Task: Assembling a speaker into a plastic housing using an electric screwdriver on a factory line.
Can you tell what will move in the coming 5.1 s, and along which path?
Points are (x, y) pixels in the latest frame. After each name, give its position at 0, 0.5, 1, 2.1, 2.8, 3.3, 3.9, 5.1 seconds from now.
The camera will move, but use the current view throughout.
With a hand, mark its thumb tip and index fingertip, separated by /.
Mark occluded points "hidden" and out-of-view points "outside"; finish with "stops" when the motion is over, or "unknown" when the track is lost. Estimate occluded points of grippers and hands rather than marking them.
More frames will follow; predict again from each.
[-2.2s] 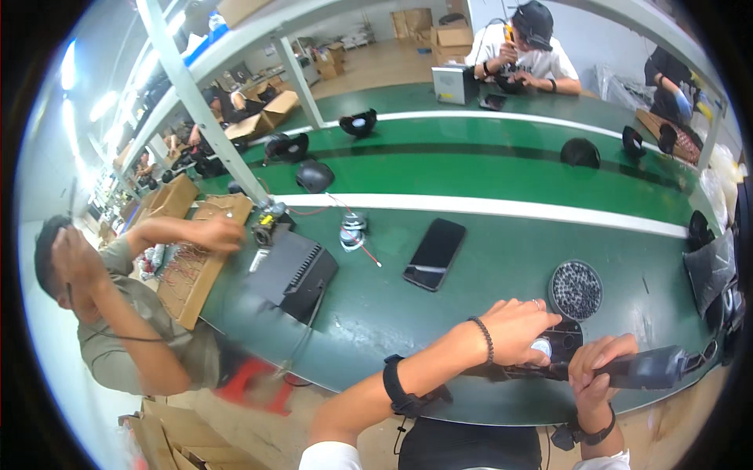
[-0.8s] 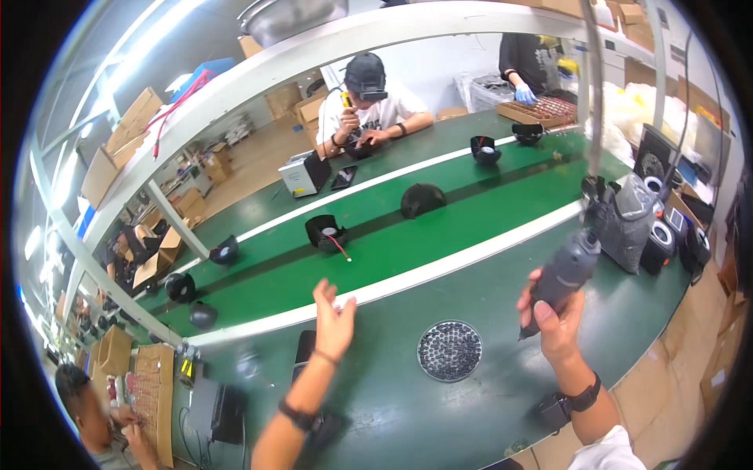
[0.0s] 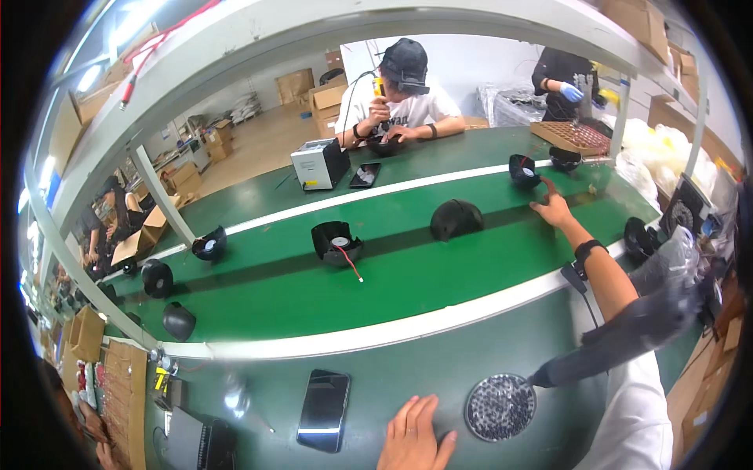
black plastic housing with speaker: (524, 172) (517, 180) (536, 278) outside outside outside stops
left hand: (453, 434)/(434, 401) (455, 438)/(438, 403) (447, 422)/(427, 389) (438, 462)/(442, 441) outside/(432, 449) outside/(432, 449) outside/(429, 449) outside/(432, 448)
right hand: (537, 204)/(547, 178) (529, 203)/(534, 195) (554, 316)/(559, 303) outside outside outside outside outside

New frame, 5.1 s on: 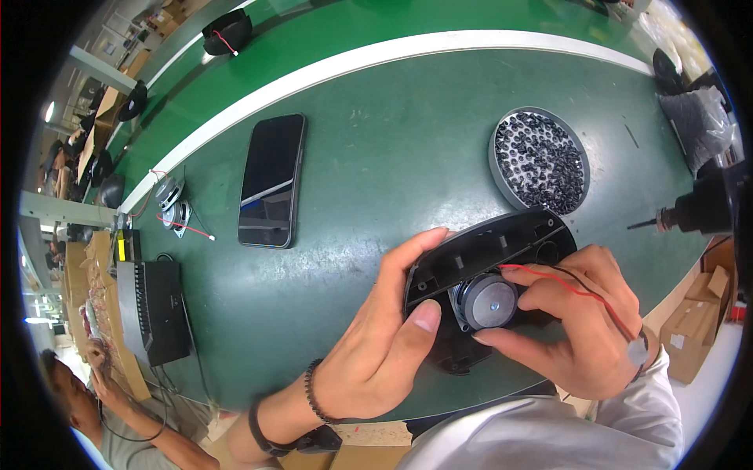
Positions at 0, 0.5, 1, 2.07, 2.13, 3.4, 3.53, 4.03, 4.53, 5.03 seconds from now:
left hand: (433, 305)/(434, 232) (435, 308)/(432, 235) (436, 307)/(435, 237) (441, 308)/(436, 237) (442, 309)/(435, 237) (431, 298)/(435, 234) (424, 295)/(431, 231) (402, 283)/(406, 207) (516, 180)/(519, 161) (510, 139)/(511, 128)
right hand: (498, 336)/(535, 306) (509, 327)/(537, 286) (514, 325)/(537, 280) (507, 324)/(554, 314) (506, 324)/(554, 313) (735, 259)/(739, 240) unknown

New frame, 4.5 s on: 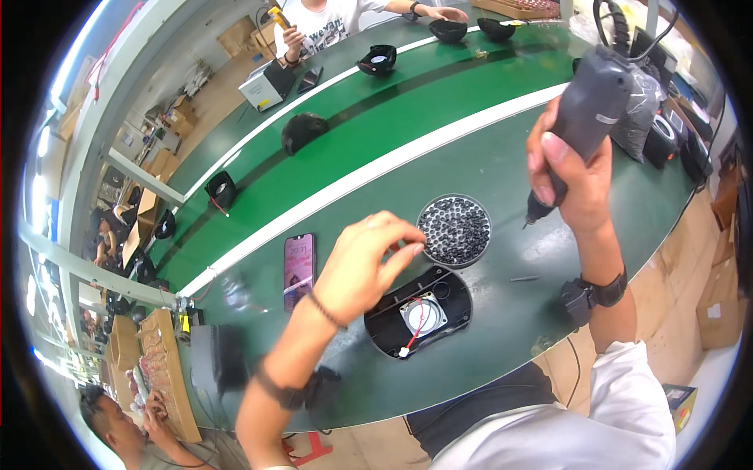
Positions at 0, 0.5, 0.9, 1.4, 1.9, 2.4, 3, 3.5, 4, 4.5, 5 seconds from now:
electric screwdriver: (581, 127) (588, 125) (628, 154) (582, 362) (575, 376) (575, 378) (574, 374) (574, 367) (572, 348) (462, 295) (445, 277)
small black screw: hidden hidden (373, 367) (466, 390) (469, 398) (469, 401) hidden hidden (425, 358) hidden hidden
left hand: (418, 251)/(419, 240) (429, 222)/(428, 215) (367, 360)/(372, 350) (455, 395)/(453, 385) (461, 401)/(459, 393) (472, 402)/(461, 387) (470, 395)/(461, 370) (473, 395)/(450, 369) (448, 349)/(429, 313) (442, 337)/(426, 311) (421, 328)/(421, 311)
right hand: (545, 138)/(539, 124) (558, 133)/(549, 128) (615, 161)/(606, 136) (659, 369)/(646, 309) (637, 394)/(635, 341) (637, 396)/(634, 340) (626, 397)/(628, 339) (625, 391)/(628, 334) (673, 377)/(656, 313) (451, 327)/(434, 249) (409, 277)/(376, 247)

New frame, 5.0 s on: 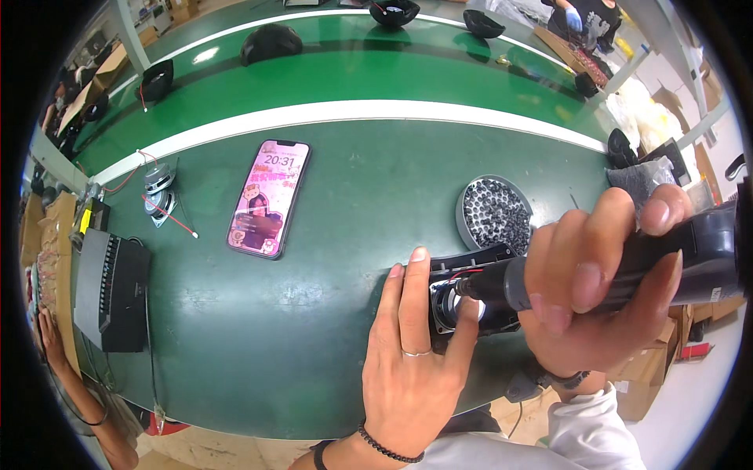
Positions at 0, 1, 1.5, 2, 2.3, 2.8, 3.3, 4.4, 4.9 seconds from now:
electric screwdriver: (618, 273) (617, 273) (707, 264) (681, 215) (688, 217) (689, 259) (661, 404) (654, 404) (655, 394)
small black screw: hidden hidden hidden hidden hidden (359, 407) (452, 424) (473, 422) (468, 417)
left hand: (450, 326)/(463, 304) (451, 328)/(463, 309) (456, 351)/(471, 307) (474, 214)/(475, 201) (474, 200)/(476, 190) (375, 402)/(365, 390) (447, 427)/(443, 419) (458, 423)/(467, 419) (461, 418)/(467, 408)
right hand: (690, 260)/(657, 205) (655, 285)/(622, 223) unknown

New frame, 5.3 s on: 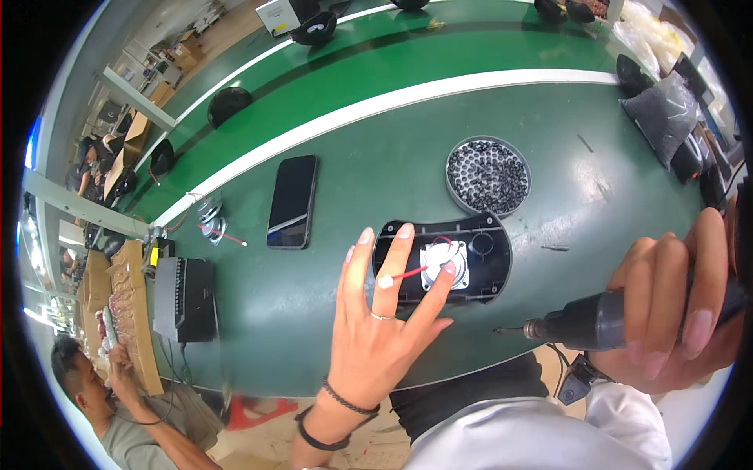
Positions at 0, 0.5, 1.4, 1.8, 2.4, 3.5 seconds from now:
electric screwdriver: (641, 317) (600, 249) (547, 245) (557, 258) (578, 335) (700, 139)
black plastic housing with speaker: (442, 262) (453, 251) (443, 244) (444, 240) (432, 249) (449, 263)
left hand: (430, 322)/(451, 275) (431, 304)/(456, 271) (427, 286)/(449, 262) (440, 274)/(459, 257) (428, 288)/(455, 267) (435, 300)/(455, 261)

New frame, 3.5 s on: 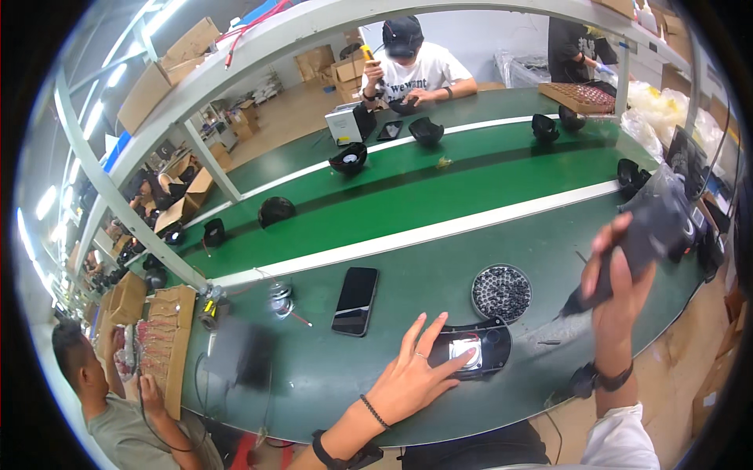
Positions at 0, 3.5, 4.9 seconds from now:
electric screwdriver: (629, 253) (564, 224) hidden
black plastic housing with speaker: (466, 350) (362, 201) (362, 201)
left hand: (455, 379)/(471, 352) outside outside
right hand: (621, 257)/(617, 223) (563, 265)/(578, 221) unknown

